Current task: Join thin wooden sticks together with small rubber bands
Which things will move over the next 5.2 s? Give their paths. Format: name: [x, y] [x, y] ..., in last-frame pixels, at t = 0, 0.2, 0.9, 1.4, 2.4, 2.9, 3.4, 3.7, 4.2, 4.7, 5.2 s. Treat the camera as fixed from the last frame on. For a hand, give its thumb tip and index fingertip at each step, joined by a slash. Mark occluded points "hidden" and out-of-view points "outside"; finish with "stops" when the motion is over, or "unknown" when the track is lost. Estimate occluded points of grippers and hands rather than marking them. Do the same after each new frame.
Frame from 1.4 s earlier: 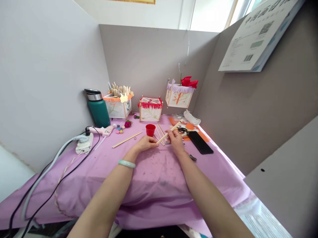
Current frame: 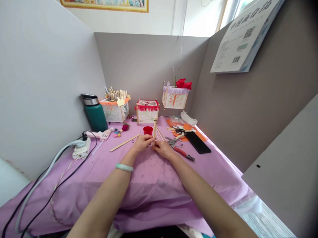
first pair of wooden sticks: [155, 132] [154, 133] [153, 135] [153, 133] [156, 131] [162, 130] [164, 125] [163, 127] [155, 133] [146, 138] [148, 142]
second pair of wooden sticks: [125, 143] [125, 143] [125, 143] [125, 143] [125, 143] [125, 143] [125, 143] [125, 143] [125, 143] [123, 142] [135, 127]
left hand: [155, 139]/[156, 140] [155, 131]/[157, 130] [154, 121]/[157, 123] [156, 136]/[156, 137] [156, 139]/[157, 141] [159, 143]/[158, 146] [159, 142]/[158, 144] [154, 143]/[156, 142] [130, 140]/[130, 137] [126, 139]/[127, 137] [137, 127]/[137, 124]
right hand: [153, 148]/[153, 150] [152, 148]/[153, 150] [152, 146]/[153, 149] [154, 147]/[152, 149] [154, 142]/[155, 146] [158, 137]/[159, 141] [158, 136]/[158, 140] [156, 140]/[157, 143] [153, 145]/[157, 149] [152, 149]/[156, 152] [152, 143]/[155, 142]

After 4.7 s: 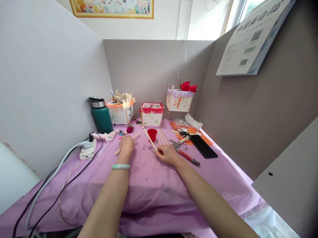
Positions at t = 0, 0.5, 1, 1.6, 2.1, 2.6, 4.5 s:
first pair of wooden sticks: [151, 140] [152, 145] [153, 149] hidden hidden [150, 145] [155, 151]
second pair of wooden sticks: [128, 144] [141, 130] [152, 138] [153, 139] [154, 138] [138, 155] [138, 155]
left hand: [131, 141]/[131, 139] [142, 130]/[142, 126] [153, 135]/[155, 133] [154, 136]/[156, 134] [155, 137]/[157, 138] [142, 145]/[139, 145] [105, 103]/[95, 103]
right hand: [156, 152]/[160, 155] [157, 146]/[159, 144] [152, 150]/[153, 155] [152, 152]/[152, 156] [152, 152]/[152, 156] [152, 150]/[153, 156] [95, 93]/[100, 95]

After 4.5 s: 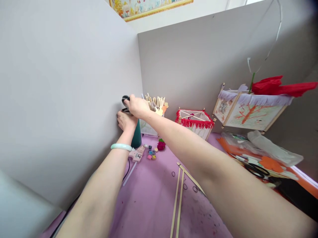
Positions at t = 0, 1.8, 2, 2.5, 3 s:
teal water bottle: [133, 128] outside outside outside outside
black and steel bottle lid: [127, 106] [156, 195] stops
left hand: [135, 111]/[124, 111] [124, 227]/[119, 188] [133, 236]/[127, 192] [152, 232]/[141, 201] [157, 221]/[146, 197]
right hand: [125, 100]/[131, 102] outside outside outside outside

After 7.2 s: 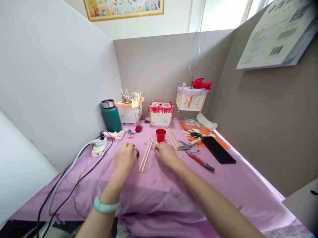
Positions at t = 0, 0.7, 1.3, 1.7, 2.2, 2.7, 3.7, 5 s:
second pair of wooden sticks: [146, 155] [147, 154] [154, 145] [152, 144] [152, 141] [151, 142] [154, 143] [149, 146]
left hand: [135, 148]/[135, 147] [145, 162]/[143, 163] [152, 137]/[153, 131] [154, 128]/[157, 128] [154, 125]/[155, 126] [152, 125]/[154, 126] [158, 131]/[161, 132] [162, 141]/[158, 144]
right hand: [156, 149]/[157, 151] [151, 152]/[151, 155] [152, 149]/[154, 153] [151, 152]/[151, 155] [150, 155]/[151, 160] [151, 156]/[153, 160] [158, 148]/[158, 149] [161, 152]/[162, 159]

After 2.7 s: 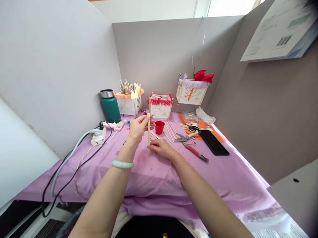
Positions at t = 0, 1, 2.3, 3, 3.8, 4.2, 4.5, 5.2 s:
second pair of wooden sticks: [149, 133] [152, 133] [147, 136] [153, 137] [152, 144] [149, 145] [148, 142] [145, 146]
small dark rubber band: hidden hidden [157, 143] [165, 127] [162, 136] [161, 137] [161, 134] [157, 137]
left hand: [151, 115]/[152, 117] [156, 121]/[159, 123] [160, 131]/[156, 134] [160, 127]/[164, 134] [163, 136]/[161, 140] [161, 134]/[160, 134] [159, 133]/[157, 133] [158, 136]/[158, 135]
right hand: [149, 146]/[150, 150] [156, 139]/[156, 140] [159, 142]/[159, 148] [169, 126]/[166, 128] [164, 142]/[161, 138] [164, 140]/[166, 143] [175, 137]/[173, 142] [161, 145]/[162, 148]

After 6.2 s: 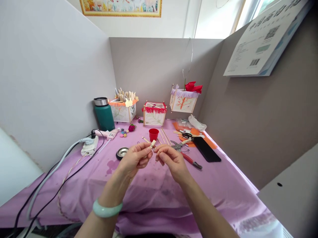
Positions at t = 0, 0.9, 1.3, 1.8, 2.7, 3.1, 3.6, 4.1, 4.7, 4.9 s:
second pair of wooden sticks: [140, 157] [141, 152] [151, 142] [151, 144] [150, 144] [149, 144] stops
small dark rubber band: [154, 147] [148, 136] [150, 132] [152, 128] [150, 129] [149, 129] hidden hidden hidden hidden
left hand: [154, 149]/[153, 149] [151, 139]/[151, 137] [154, 127]/[158, 125] [154, 130]/[157, 126] [153, 132]/[154, 132] [153, 131]/[155, 130] [151, 131]/[154, 127] [149, 130]/[152, 130] [148, 130]/[151, 133] [149, 130]/[152, 128]
right hand: [160, 153]/[158, 156] [163, 148]/[160, 149] [147, 151]/[148, 156] [147, 151]/[147, 158] [148, 153]/[148, 159] [148, 154]/[147, 158] stops

